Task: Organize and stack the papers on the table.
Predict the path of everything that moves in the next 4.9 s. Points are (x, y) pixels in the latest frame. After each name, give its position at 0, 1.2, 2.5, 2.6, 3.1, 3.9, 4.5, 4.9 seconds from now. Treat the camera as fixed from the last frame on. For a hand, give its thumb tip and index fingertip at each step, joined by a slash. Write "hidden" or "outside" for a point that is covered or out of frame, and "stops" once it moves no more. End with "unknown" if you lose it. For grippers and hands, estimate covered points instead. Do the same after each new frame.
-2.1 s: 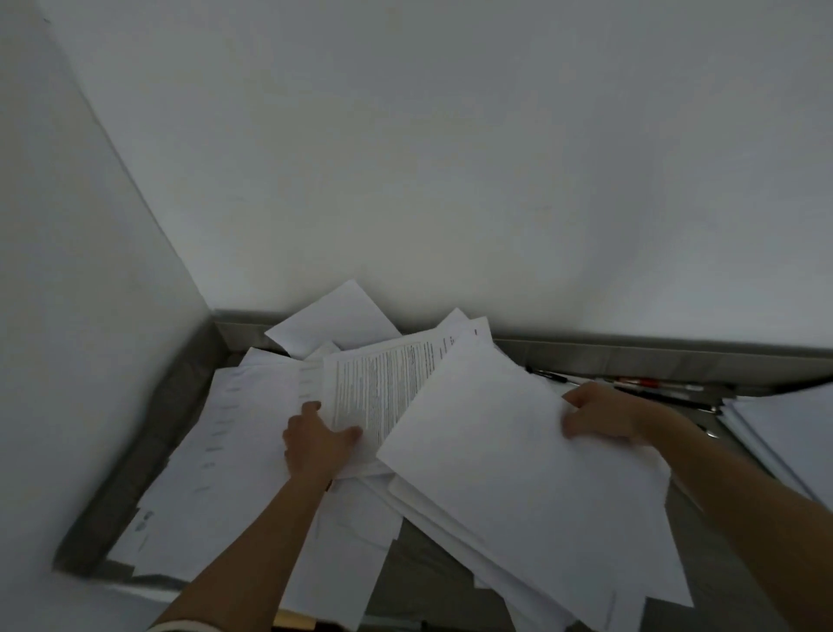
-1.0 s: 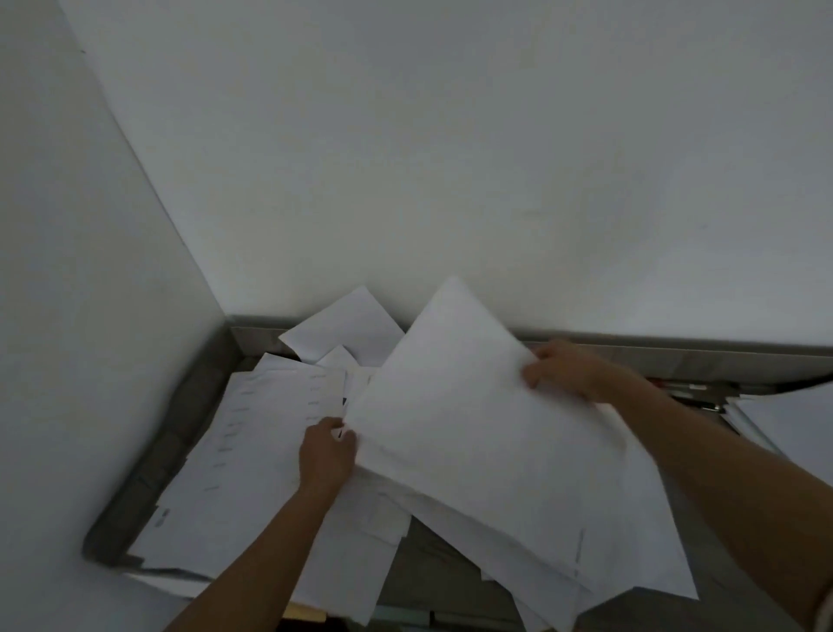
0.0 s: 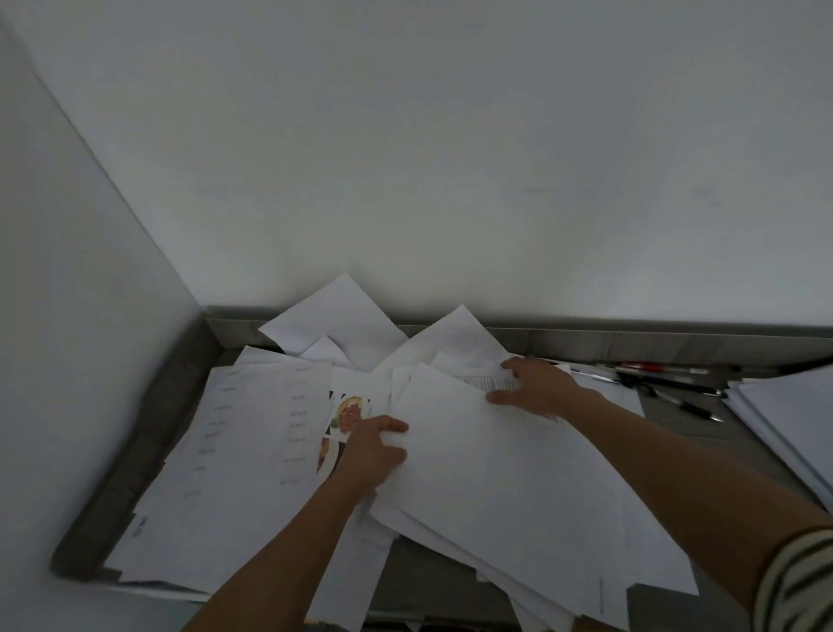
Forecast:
bunch of white paper sheets: (501, 489) (498, 491) (468, 371) (448, 362) (251, 515) (256, 502) (258, 493) (260, 487)
papers with two columns of words: (234, 469) (234, 469) (234, 469) (234, 469) (234, 469) (195, 378) (157, 399) (176, 284)
left hand: (405, 449)/(407, 426) (407, 454)/(407, 428) (444, 395)/(427, 369) (415, 383)/(407, 358) (200, 540)/(188, 524) (221, 517)/(209, 509) (211, 507)/(201, 509) (219, 511)/(207, 509)
right hand: (485, 398)/(504, 367) (507, 443)/(515, 403) (507, 392)/(509, 368) (491, 369)/(492, 354) (347, 413)/(352, 425) (309, 383)/(324, 368) (301, 366)/(307, 368) (330, 226)/(333, 228)

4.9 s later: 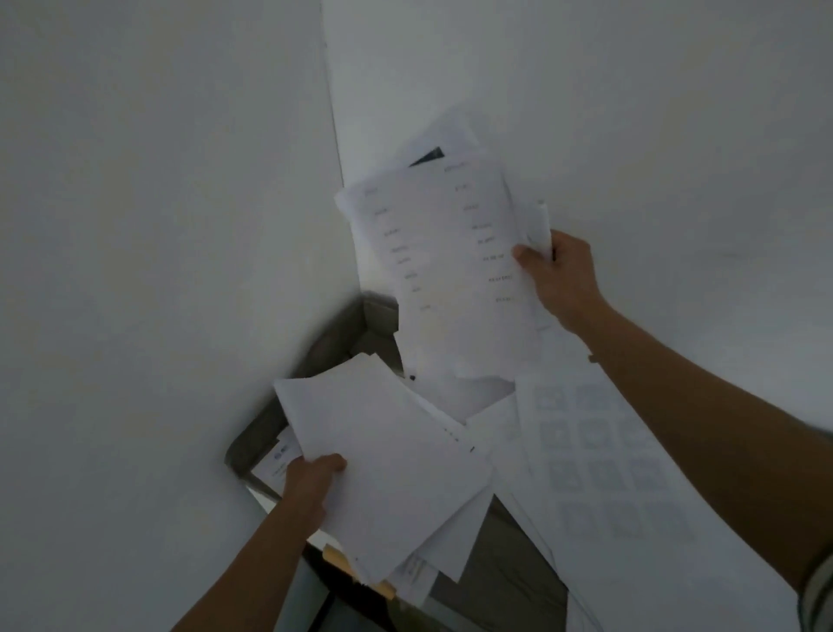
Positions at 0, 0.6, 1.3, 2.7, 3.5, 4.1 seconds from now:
bunch of white paper sheets: (381, 456) (383, 535) hidden hidden hidden hidden
papers with two columns of words: (449, 267) (472, 451) (453, 446) (561, 411) outside outside
left hand: (348, 463)/(337, 457) (351, 440)/(368, 453) (409, 445)/(406, 415) (465, 412)/(462, 388) outside outside
right hand: (518, 247)/(518, 249) (502, 412)/(507, 403) (509, 404)/(513, 382) (543, 434)/(537, 405) outside outside

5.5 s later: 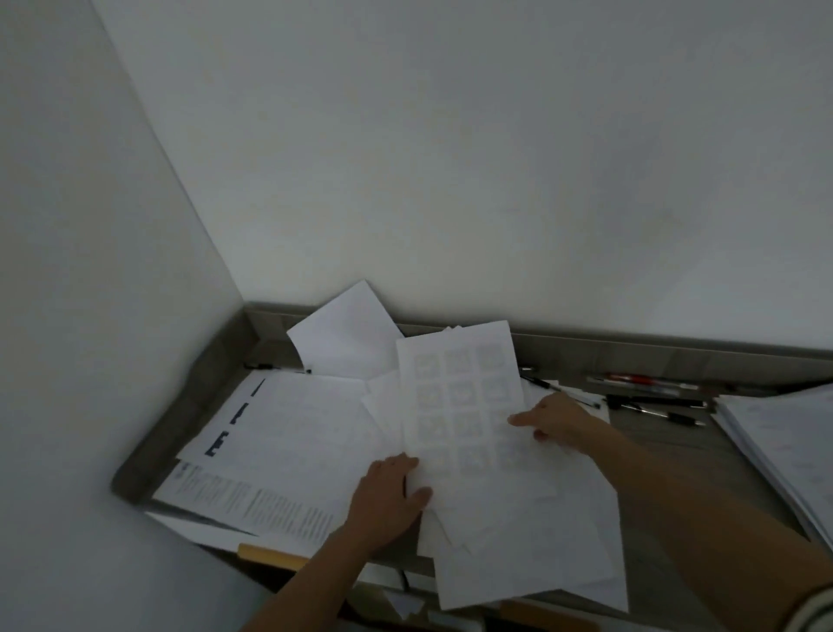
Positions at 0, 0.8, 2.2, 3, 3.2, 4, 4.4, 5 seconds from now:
papers with a picture grid: (469, 424) (472, 315) (523, 347) (488, 459) (469, 487) (459, 390) (459, 449) (494, 478)
white sheet with faint print: (592, 547) (592, 547) (592, 547) (592, 547) (592, 547) (592, 547) (592, 547) (577, 560)
left hand: (429, 483)/(412, 451) (396, 423)/(377, 404) (468, 456)/(481, 466) (390, 412)/(391, 422) (420, 448)/(418, 445) (419, 376)/(412, 339) (425, 428)/(421, 415) (445, 447)/(446, 449)
right hand: (507, 418)/(535, 426) (494, 329)/(494, 329) (552, 374)/(535, 369) (527, 487)/(522, 466) (508, 512)/(500, 487) (492, 400)/(489, 365) (559, 421)/(560, 439) (565, 465)/(580, 451)

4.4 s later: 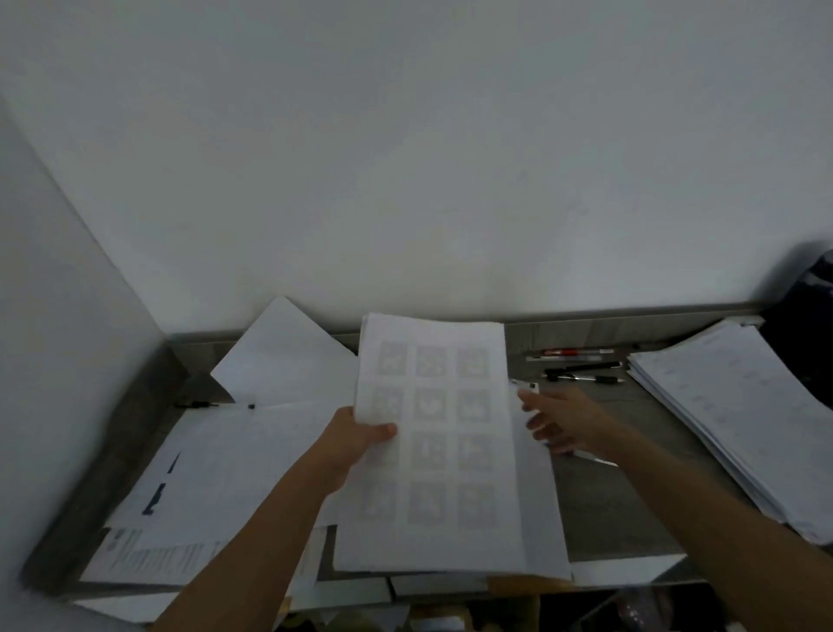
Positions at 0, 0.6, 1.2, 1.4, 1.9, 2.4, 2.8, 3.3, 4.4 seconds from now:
papers with a picture grid: (432, 443) (468, 464) (441, 448) (409, 439) (300, 496) (245, 521) (252, 535) outside hidden
blank white sheet: (284, 358) (284, 358) (284, 358) (284, 358) (284, 358) (257, 339) (214, 357) (209, 539) (159, 428)
white sheet with faint print: (543, 508) (554, 519) (535, 531) (463, 571) (390, 568) (347, 537) (346, 529) hidden hidden
left hand: (398, 429)/(391, 418) (418, 445)/(419, 447) (411, 436)/(409, 410) (366, 436)/(353, 400) (261, 512)/(256, 495) (208, 547)/(183, 547) (207, 548)/(184, 555) (161, 551)/(155, 581) (151, 445)/(134, 419)
right hand: (520, 397)/(522, 414) (528, 438)/(537, 423) (522, 413)/(522, 408) (475, 408)/(475, 407) (345, 415)/(345, 420) (313, 341)/(321, 350) (266, 331)/(277, 337) (266, 491)/(269, 442) (240, 396)/(243, 398)

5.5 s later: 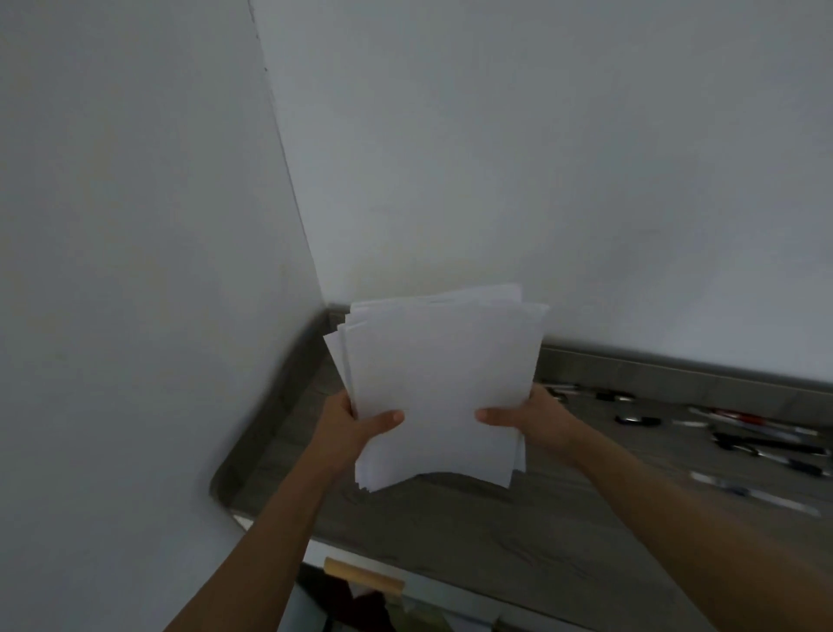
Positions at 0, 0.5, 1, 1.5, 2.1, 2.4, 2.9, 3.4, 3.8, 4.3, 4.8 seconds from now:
blank white sheet: (440, 391) (518, 396) outside outside outside outside outside outside outside outside outside
left hand: (411, 418)/(394, 396) (466, 408)/(459, 385) (766, 456)/(712, 405) (775, 339)/(786, 385) (789, 429)/(777, 419) outside outside outside outside outside outside
right hand: (477, 414)/(473, 390) (543, 413)/(539, 401) (806, 465)/(799, 441) outside outside outside outside outside outside outside outside

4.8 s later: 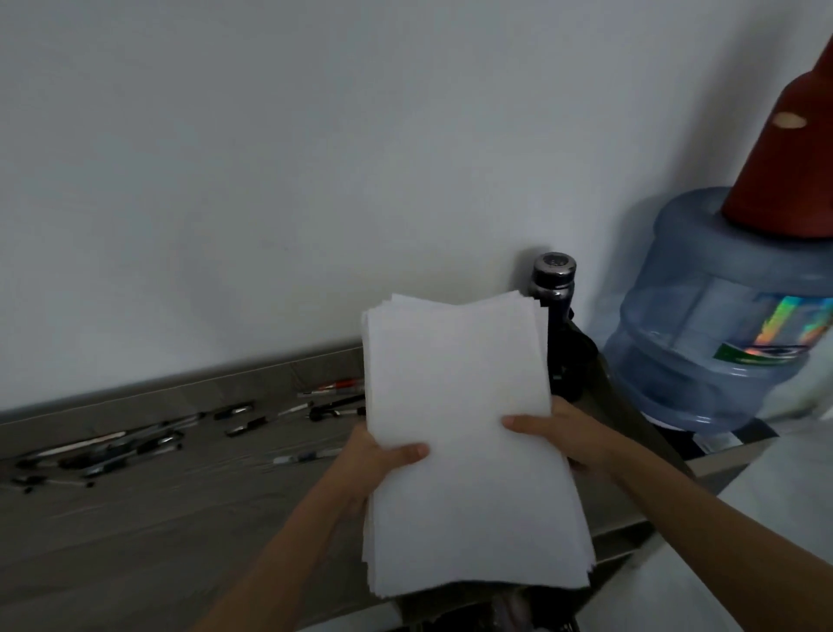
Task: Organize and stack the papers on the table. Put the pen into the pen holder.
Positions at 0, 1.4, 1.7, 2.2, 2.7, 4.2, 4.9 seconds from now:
blank white sheet: (469, 443) (523, 598) (521, 593) (510, 576) (519, 614) hidden hidden
thick stack of white paper: (469, 443) (521, 604) (519, 595) (509, 577) (519, 614) hidden hidden
black-capped pen: outside outside outside outside outside outside (55, 469)
bunch of black pens: (117, 450) (117, 450) (117, 450) (117, 450) (117, 450) (161, 454) (166, 456)
left hand: (427, 451)/(417, 426) (395, 559)/(398, 533) (394, 559)/(399, 534) (395, 559)/(399, 535) (276, 584)/(284, 566) outside (25, 481)/(41, 461)
right hand: (504, 420)/(496, 406) (519, 580)/(525, 588) (534, 601)/(538, 597) (507, 573)/(518, 577) (420, 595)/(424, 595) (58, 488)/(69, 483) (121, 439)/(129, 432)

